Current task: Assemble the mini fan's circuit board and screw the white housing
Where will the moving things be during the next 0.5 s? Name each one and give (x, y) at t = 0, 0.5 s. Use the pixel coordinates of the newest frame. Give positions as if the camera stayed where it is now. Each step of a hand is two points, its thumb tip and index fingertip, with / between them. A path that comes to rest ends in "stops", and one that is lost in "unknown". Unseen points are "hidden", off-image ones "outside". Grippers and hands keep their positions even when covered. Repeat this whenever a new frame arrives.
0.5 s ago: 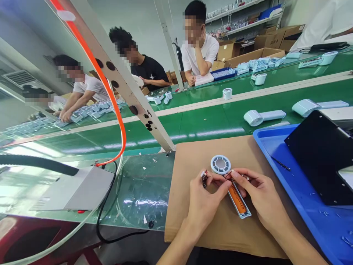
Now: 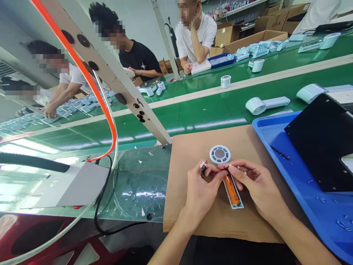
left hand: (225, 170)/(205, 178) (217, 173)/(208, 181)

